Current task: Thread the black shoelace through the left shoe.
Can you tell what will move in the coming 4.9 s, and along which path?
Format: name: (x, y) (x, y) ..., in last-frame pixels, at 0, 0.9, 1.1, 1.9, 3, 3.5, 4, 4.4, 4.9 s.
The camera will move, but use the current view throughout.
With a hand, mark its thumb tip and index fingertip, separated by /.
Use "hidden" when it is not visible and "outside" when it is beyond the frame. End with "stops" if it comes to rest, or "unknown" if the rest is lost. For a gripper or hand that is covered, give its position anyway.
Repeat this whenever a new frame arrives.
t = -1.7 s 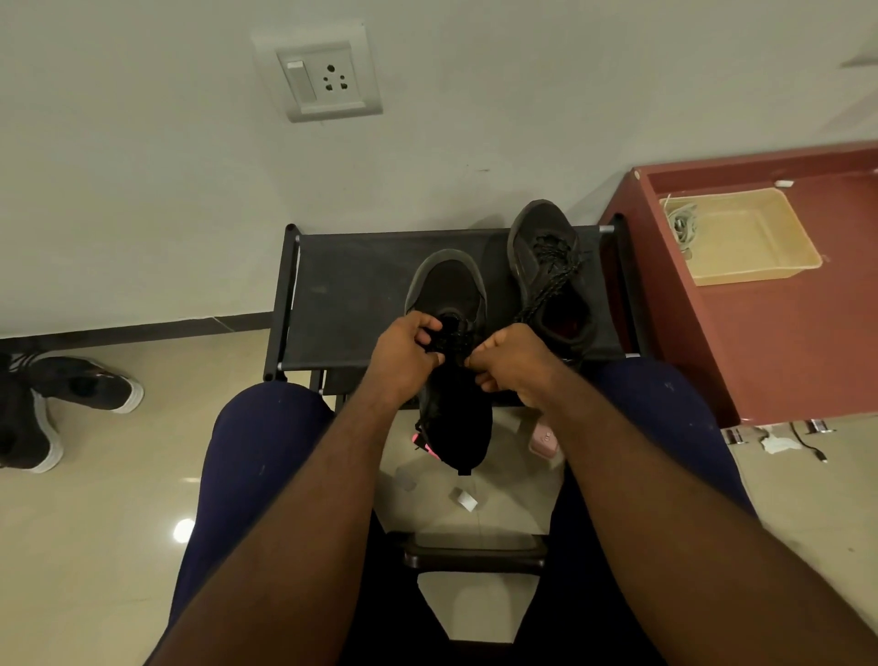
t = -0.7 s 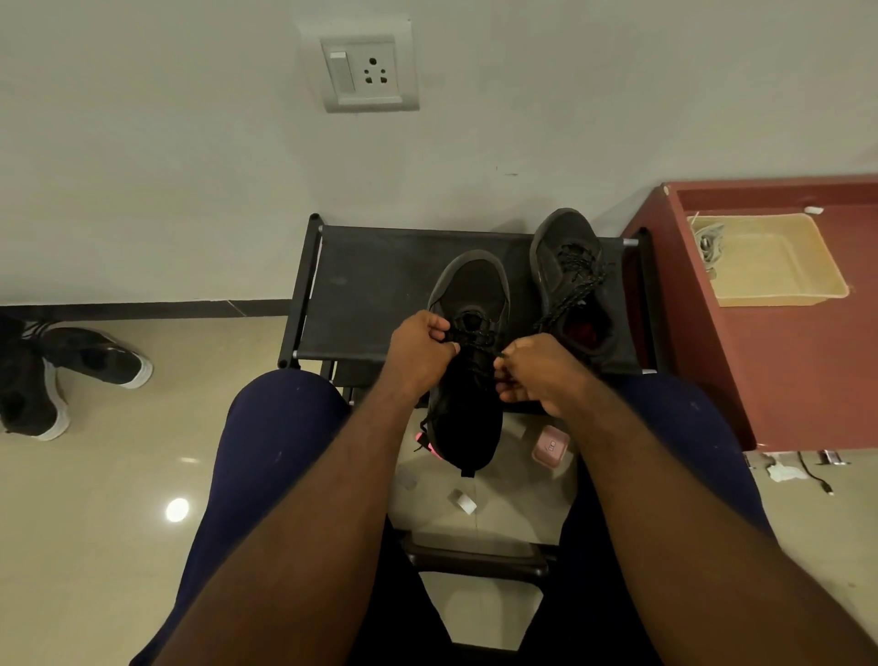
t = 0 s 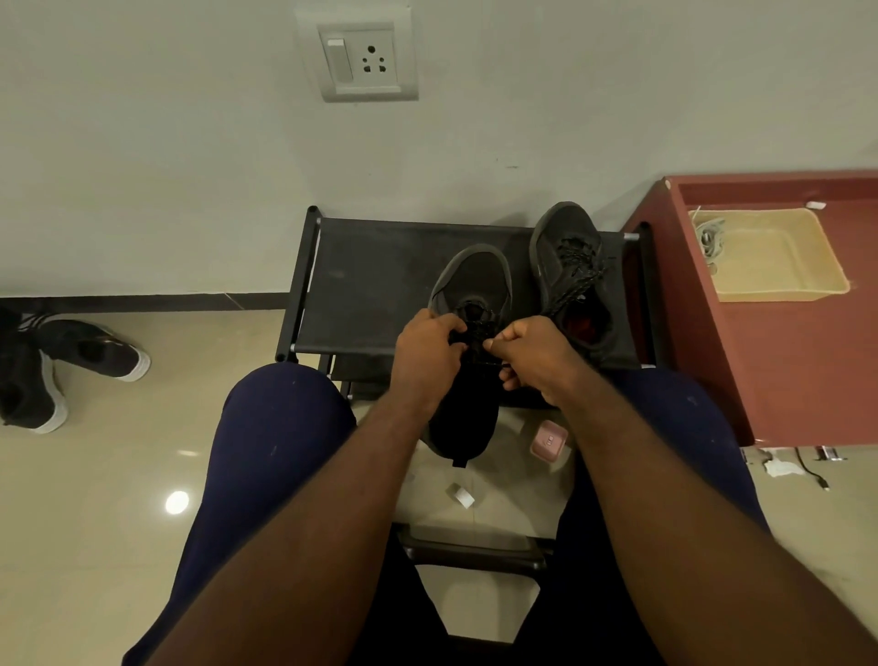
black shoelace: (476, 336) (471, 321) (470, 317) (451, 292) (460, 303) (457, 303) (463, 304) (471, 298) (455, 306)
left hand: (462, 338)/(462, 319) (458, 335)/(445, 328) (476, 348)/(458, 337) (411, 218)/(430, 212) (455, 343)/(444, 332) (436, 345)/(440, 322) (465, 332)/(457, 319) (450, 336)/(444, 318) (447, 340)/(448, 333)
right hand: (487, 342)/(494, 351) (491, 328)/(487, 332) (500, 329)/(490, 308) (487, 322)/(487, 324) (516, 312)/(501, 297) (475, 346)/(474, 323) (479, 345)/(470, 329) (509, 292)/(508, 276) (468, 305)/(455, 295)

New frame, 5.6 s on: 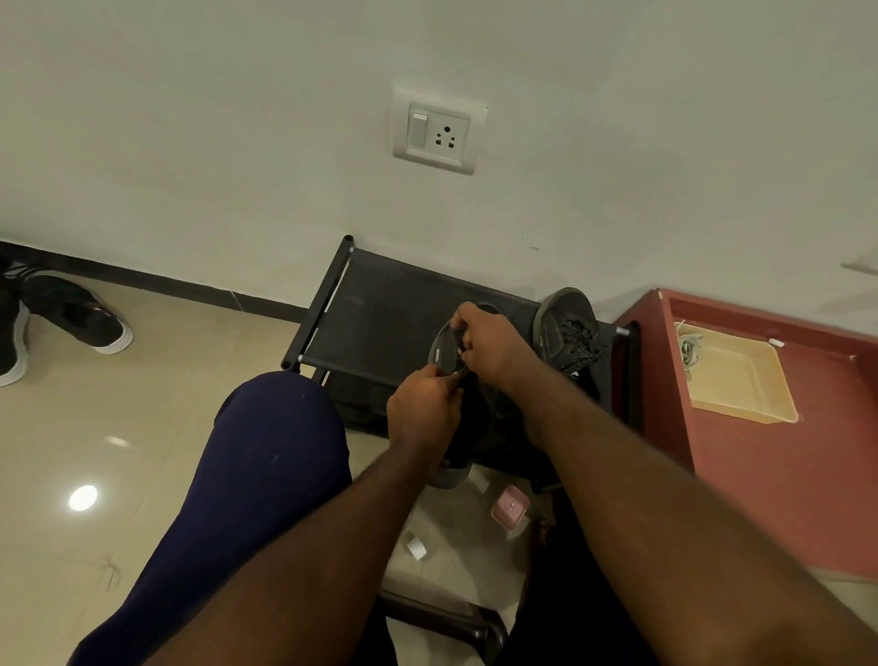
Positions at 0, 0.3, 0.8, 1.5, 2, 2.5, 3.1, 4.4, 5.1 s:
black sneaker: (466, 393) (466, 394) (469, 400) (465, 394) (466, 397) (469, 399) (474, 397) (484, 402) (484, 408)
black shoelace: (460, 352) (455, 352) (472, 356) (471, 348) (474, 352) (475, 353) (480, 363) (487, 365) (491, 370)
left hand: (459, 381)/(459, 374) (459, 381)/(455, 375) (466, 379)/(449, 338) (454, 372)/(460, 367) (460, 369)/(462, 358) (461, 380)/(462, 352) (458, 379)/(458, 355) (474, 373)/(467, 368) (477, 376)/(467, 370)
right hand: (472, 351)/(458, 334) (472, 343)/(458, 338) (481, 400)/(473, 391) (477, 382)/(477, 398) (481, 367)/(474, 357) (478, 375)/(472, 395) (529, 369)/(516, 386) (513, 398)/(508, 407) (498, 409)/(508, 425)

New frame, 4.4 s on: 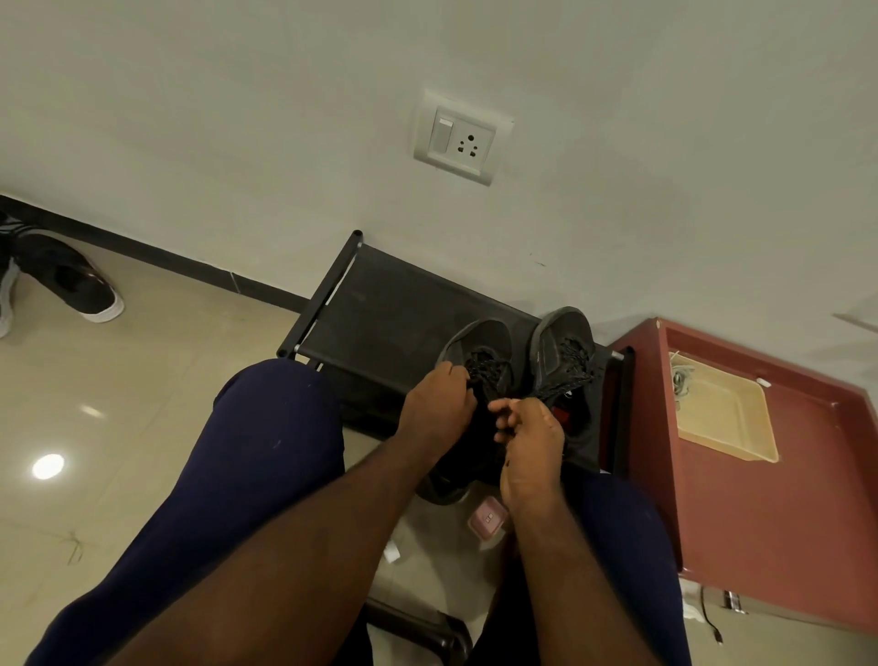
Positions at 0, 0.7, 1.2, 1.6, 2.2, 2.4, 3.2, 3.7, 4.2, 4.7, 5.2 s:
left hand: (470, 381)/(464, 376) (473, 385)/(464, 378) (473, 386)/(463, 382) (472, 390)/(464, 382) (476, 388)/(466, 384) (471, 383)/(464, 377) (474, 382)/(466, 377) (477, 385)/(468, 378) (472, 399)/(467, 377) (467, 414)/(459, 400) (466, 411)/(462, 396)
right hand: (508, 411)/(502, 419) (490, 420)/(499, 437) (519, 401)/(508, 416) (478, 414)/(480, 431) (497, 399)/(484, 400) (514, 398)/(512, 417) (484, 448)/(491, 472) (490, 436)/(495, 462) (486, 423)/(503, 432) (478, 431)/(491, 427) (485, 430)/(484, 423)

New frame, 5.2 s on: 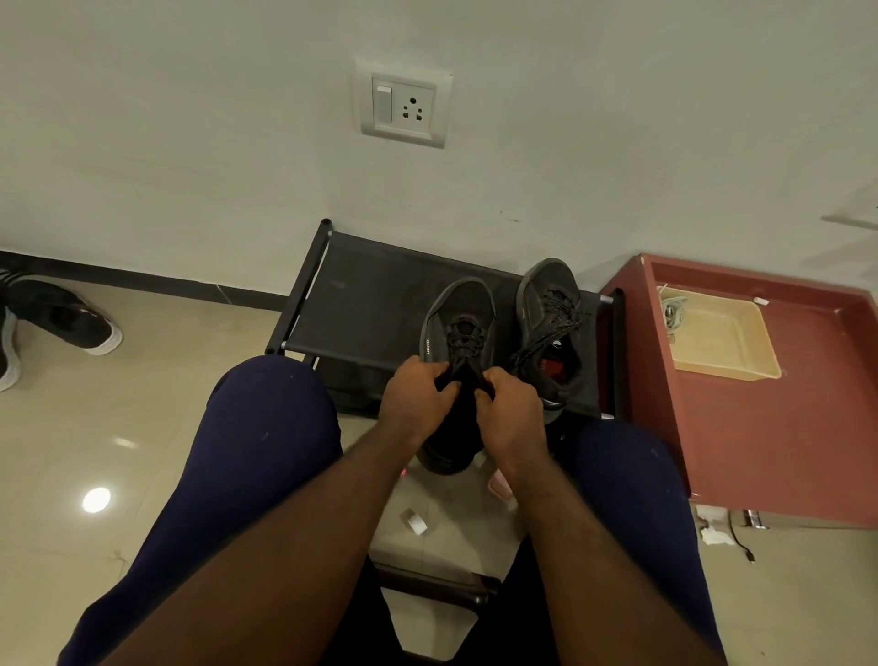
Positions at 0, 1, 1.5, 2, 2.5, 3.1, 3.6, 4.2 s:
black sneaker: (462, 379) (459, 379) (457, 378) (461, 381) (461, 382) (453, 386) (450, 376) (444, 377)
black shoelace: (465, 346) (468, 338) (468, 340) (481, 334) (469, 342) (473, 346) (474, 325) (450, 330)
left hand: (455, 378)/(451, 363) (469, 358)/(458, 359) (465, 346)/(460, 353) (474, 350)/(468, 360) (464, 366)/(469, 344) (469, 364)/(475, 337) (468, 299)/(471, 291) (386, 303)/(388, 257)
right hand: (477, 393)/(476, 387) (479, 399)/(472, 383) (483, 382)/(478, 369) (481, 380)/(484, 376) (478, 382)/(481, 394) (491, 348)/(482, 356) (522, 309)/(506, 331) (510, 343)/(505, 333)

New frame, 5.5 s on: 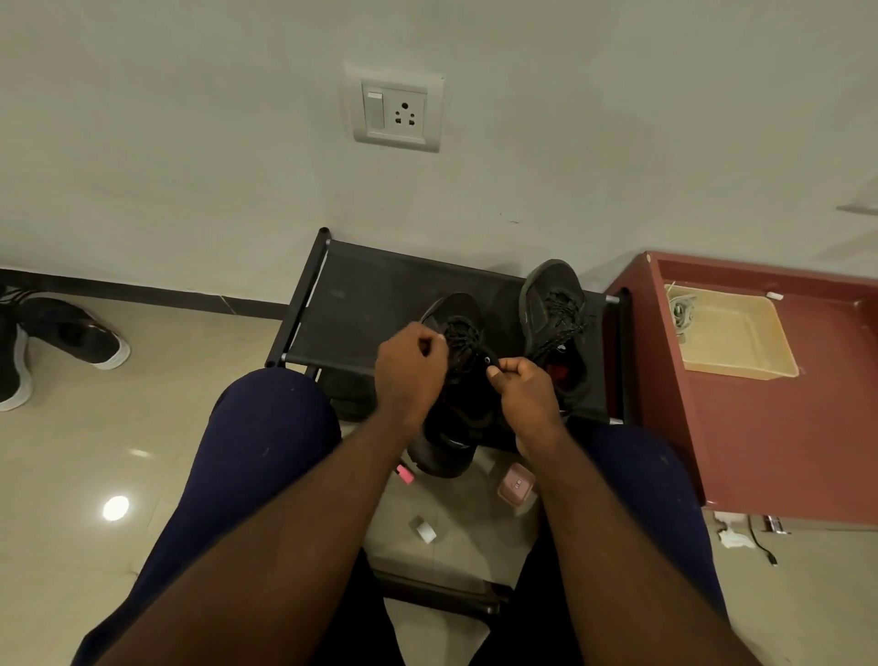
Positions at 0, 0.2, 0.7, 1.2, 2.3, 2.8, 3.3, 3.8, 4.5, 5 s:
black shoelace: (461, 342) (449, 350) (459, 345) (463, 348) (463, 343) (467, 344) (469, 343) (478, 351) stops
left hand: (438, 335)/(440, 343) (366, 289)/(372, 294) (441, 331)/(440, 335) (467, 361)/(462, 366) (462, 350)/(462, 349) (467, 353)/(465, 341) (465, 358)/(460, 345) (465, 359)/(468, 339) stops
right hand: (492, 369)/(489, 369) (483, 368)/(483, 366) (475, 367)/(474, 362) (483, 374)/(476, 364) (485, 356)/(472, 348) (503, 339)/(492, 339) (497, 342)/(491, 348) (521, 332)/(515, 347) (485, 359)/(484, 377) (528, 333)/(514, 336)

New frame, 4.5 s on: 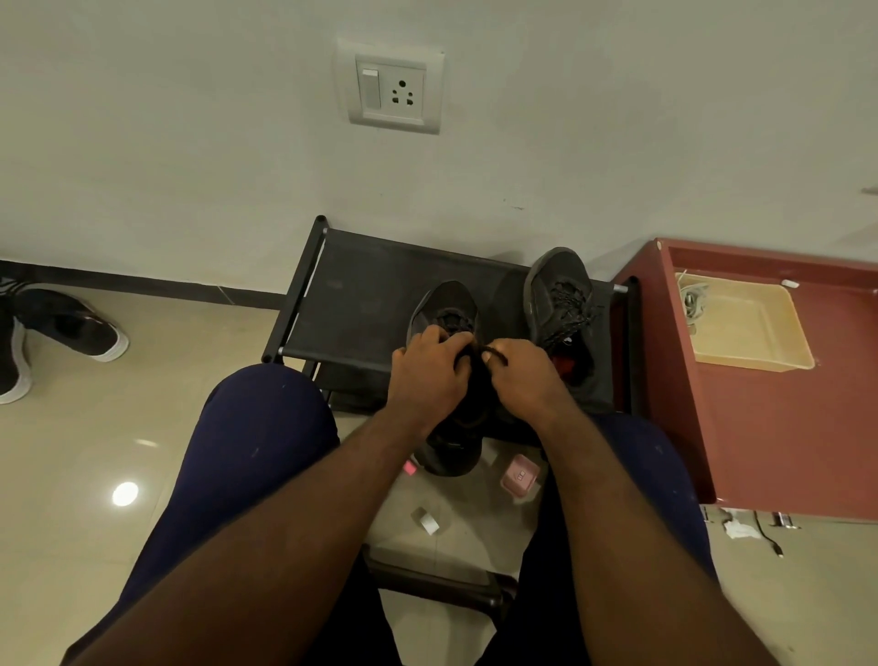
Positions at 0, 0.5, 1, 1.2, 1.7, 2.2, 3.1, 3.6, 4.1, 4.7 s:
black sneaker: (468, 384) (465, 383) (468, 383) (469, 385) (467, 384) (464, 384) (450, 380) (449, 394) (447, 390) (451, 383)
black shoelace: (479, 347) (482, 342) (471, 333) (472, 338) (483, 344) (479, 342) (442, 338) (453, 357) (455, 334) (455, 333)
left hand: (465, 353)/(468, 331) (465, 351)/(468, 331) (467, 353)/(469, 333) (467, 356)/(471, 340) (466, 352)/(469, 332) (465, 349)/(468, 328) (438, 380)/(420, 395) (442, 311)/(452, 300) (412, 345)/(412, 310) (460, 368)/(441, 351)
right hand: (487, 352)/(487, 371) (533, 326)/(518, 329) (493, 332)/(486, 343) (497, 363)/(497, 376) (526, 336)/(519, 340) (517, 329)/(511, 339) (477, 357)/(483, 336) (479, 314)/(455, 328) (531, 295)/(521, 279) (520, 276)/(502, 280)

